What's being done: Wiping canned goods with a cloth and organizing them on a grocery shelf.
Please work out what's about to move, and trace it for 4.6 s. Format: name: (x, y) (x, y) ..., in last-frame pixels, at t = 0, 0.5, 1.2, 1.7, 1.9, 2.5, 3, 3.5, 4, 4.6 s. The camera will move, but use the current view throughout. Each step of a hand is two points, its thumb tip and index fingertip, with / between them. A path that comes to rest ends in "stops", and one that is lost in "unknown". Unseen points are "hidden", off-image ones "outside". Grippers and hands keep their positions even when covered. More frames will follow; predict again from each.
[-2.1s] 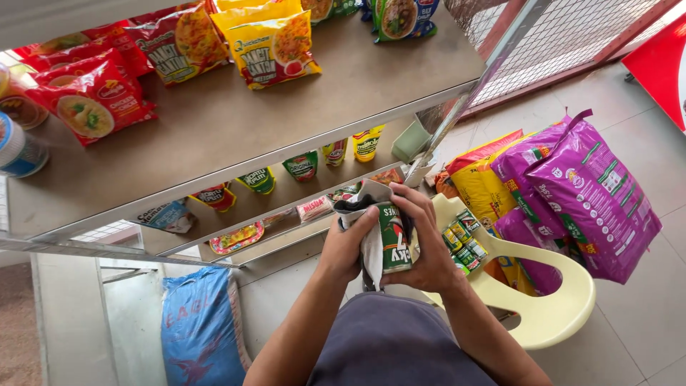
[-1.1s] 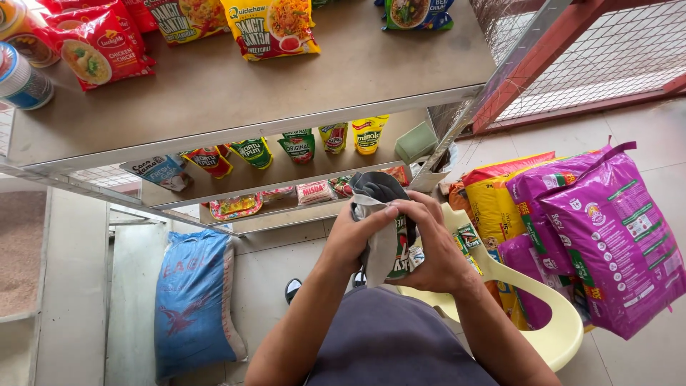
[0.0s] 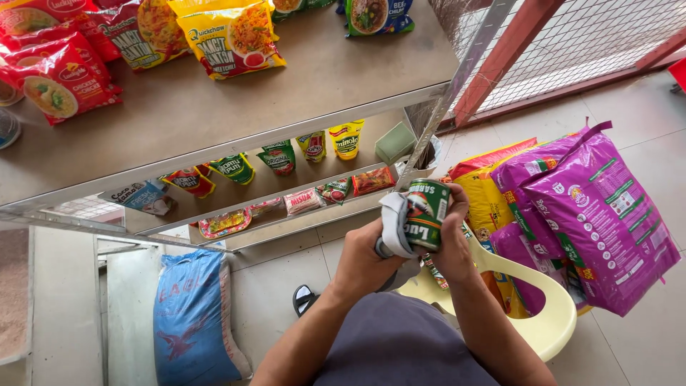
green Lucky sardines can: (426, 213) (418, 210) (379, 226) (345, 247) (335, 246) (296, 273) (284, 273) (272, 266) (268, 263) (281, 270)
grey and white cloth: (394, 234) (400, 242) (352, 232) (312, 249) (309, 247) (259, 271) (248, 284) (234, 279) (231, 273) (244, 274)
left hand: (418, 256)/(408, 227) (416, 252)/(409, 221) (386, 269)/(365, 193) (323, 286)/(326, 207) (313, 284)/(314, 217) (264, 309)/(272, 232) (250, 317)/(257, 245) (236, 314)/(245, 238) (234, 311)/(247, 234) (254, 317)/(267, 232)
right hand: (458, 219)/(443, 185) (438, 209)/(443, 185) (398, 221)/(400, 189) (366, 239)/(348, 225) (340, 247)/(340, 224) (313, 266)/(308, 249) (295, 268)/(297, 246) (279, 263)/(287, 240) (273, 265)/(276, 242) (304, 272)/(297, 247)

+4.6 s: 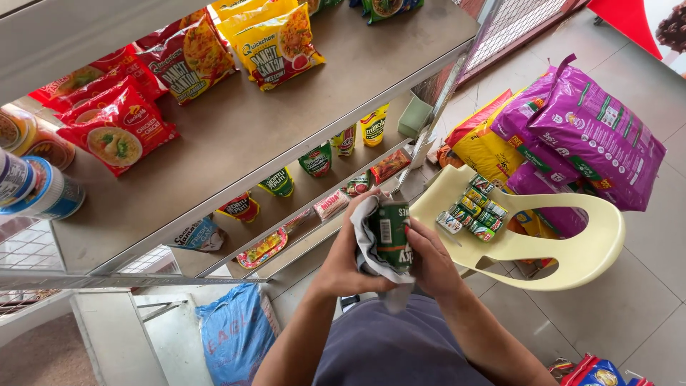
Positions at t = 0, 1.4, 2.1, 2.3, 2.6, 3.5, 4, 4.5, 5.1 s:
green Lucky sardines can: (393, 236) (493, 178) (507, 175) (489, 181) (472, 191) (371, 201) (349, 226) (322, 159) outside
grey and white cloth: (372, 244) (486, 212) (490, 203) (473, 203) (483, 237) (376, 241) (338, 272) (327, 266) (305, 298)
left hand: (396, 280)/(380, 199) (482, 189)/(478, 182) (518, 210)/(497, 184) (506, 209)/(482, 180) (483, 212)/(461, 184) (350, 217)/(347, 201) (329, 234)/(327, 218) (326, 244)/(321, 228) (306, 274)/(302, 265)
right hand: (410, 233)/(388, 217) (517, 176)/(504, 152) (530, 159)/(500, 141) (501, 198)/(480, 142) (492, 215)/(466, 157) (392, 223)/(384, 191) (364, 238)/(360, 195) (321, 188)/(339, 123) outside

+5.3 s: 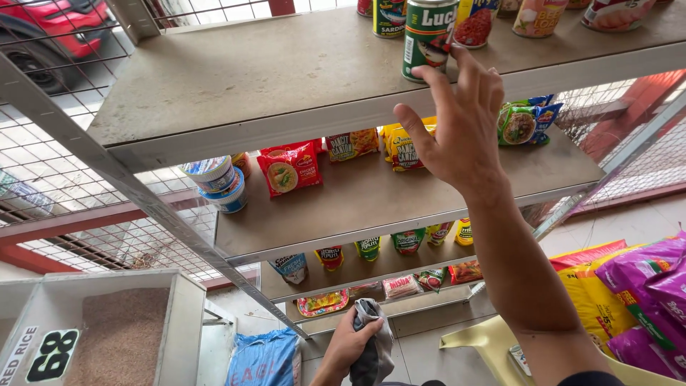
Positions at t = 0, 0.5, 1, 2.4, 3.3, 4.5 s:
green Lucky sardines can: (428, 39) (418, 27) (417, 22) hidden hidden hidden
grey and white cloth: (371, 343) (371, 351) (369, 349) (464, 352) (435, 363) (450, 381)
white Uni-Pak mackerel can: (521, 360) (521, 360) (521, 360) (521, 360) (555, 288) (564, 294)
left hand: (380, 321)/(377, 312) (377, 333)/(374, 327) (373, 333)/(371, 327) (448, 318)/(467, 331) (424, 333)/(431, 343) (437, 351)/(443, 340)
right hand: (399, 106)/(424, 68) (392, 80)/(405, 56) (384, 72)/(403, 48) (517, 364)/(521, 373) (497, 324)/(494, 331) (502, 317)/(495, 311)

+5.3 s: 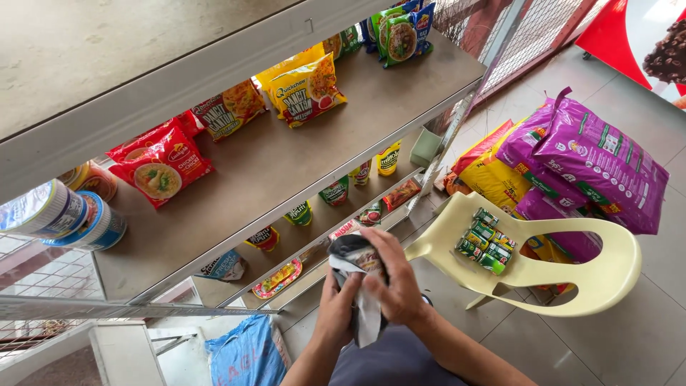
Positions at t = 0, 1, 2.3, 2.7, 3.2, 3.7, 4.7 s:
grey and white cloth: (359, 287) (399, 255) (407, 219) (417, 234) (425, 233) (440, 207) (450, 212)
white Uni-Pak mackerel can: (368, 273) (429, 227) (452, 216) (443, 209) (444, 197) (464, 171) (480, 168)
left hand: (351, 271)/(349, 251) (417, 234)/(412, 222) (417, 206)/(412, 195) (428, 216)/(415, 199) (439, 209)/(425, 192) (453, 184)/(445, 175) (467, 188)/(457, 174)
right hand: (365, 281)/(368, 228) (425, 258)/(423, 190) (447, 254)/(435, 183) (441, 245)/(428, 176) (441, 233)/(438, 162) (450, 214)/(463, 144) (462, 210)/(474, 137)

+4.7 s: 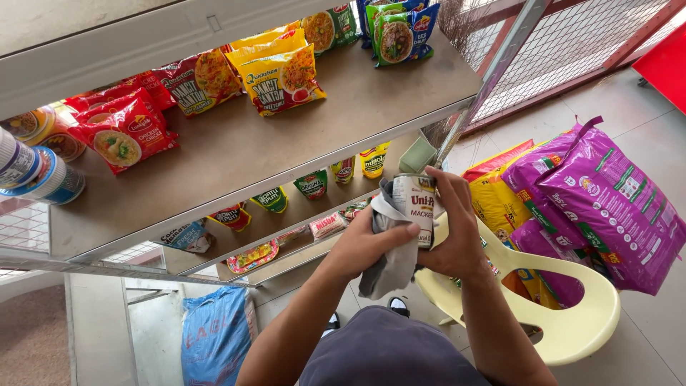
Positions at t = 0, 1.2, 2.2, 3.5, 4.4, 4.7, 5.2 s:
grey and white cloth: (390, 244) (429, 235) (422, 256) (434, 255) (439, 229) (447, 240) (453, 237)
white Uni-Pak mackerel can: (414, 210) (454, 233) (441, 235) (459, 245) (468, 243) (473, 219) (484, 206)
left hand: (410, 225)/(410, 206) (451, 223)/(443, 202) (443, 240)/(429, 218) (448, 233)/(447, 212) (460, 219)/(454, 203) (470, 217)/(465, 200) (480, 218)/(470, 194)
right hand: (401, 246)/(425, 172) (439, 262)/(462, 197) (443, 268)/(453, 204) (457, 274)/(471, 201) (471, 268)/(477, 200) (475, 252)/(494, 180) (468, 246)/(502, 171)

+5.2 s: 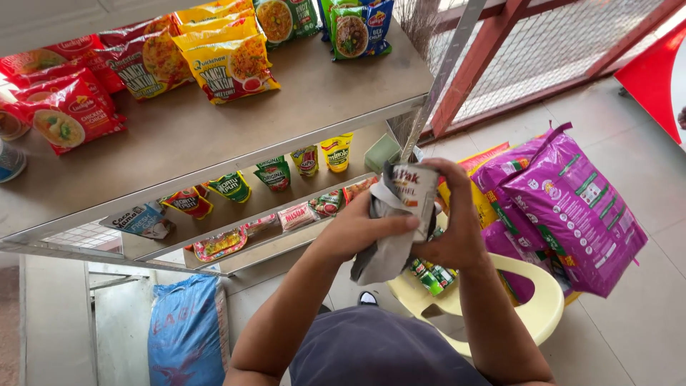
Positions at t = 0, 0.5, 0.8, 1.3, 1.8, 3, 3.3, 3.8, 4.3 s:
grey and white cloth: (385, 231) (345, 228) (301, 221) (257, 234) (232, 244) (160, 236) (150, 250) (137, 263) (140, 261)
white Uni-Pak mackerel can: (414, 200) (371, 206) (323, 227) (277, 226) (248, 230) (174, 234) (159, 217) (138, 221) (142, 209)
left hand: (409, 213)/(407, 189) (366, 213)/(371, 191) (314, 205)/(333, 191) (268, 220)/(287, 202) (242, 233)/(262, 208) (161, 214)/(182, 195) (152, 224)/(174, 202) (145, 248)/(157, 212) (129, 242)/(139, 205)
right hand: (395, 240)/(427, 166) (351, 243)/(378, 171) (315, 259)/(331, 182) (270, 263)/(281, 189) (237, 260)/(240, 190) (182, 259)/(145, 186) (169, 256)/(134, 187) (150, 258)/(107, 191) (145, 252)/(130, 173)

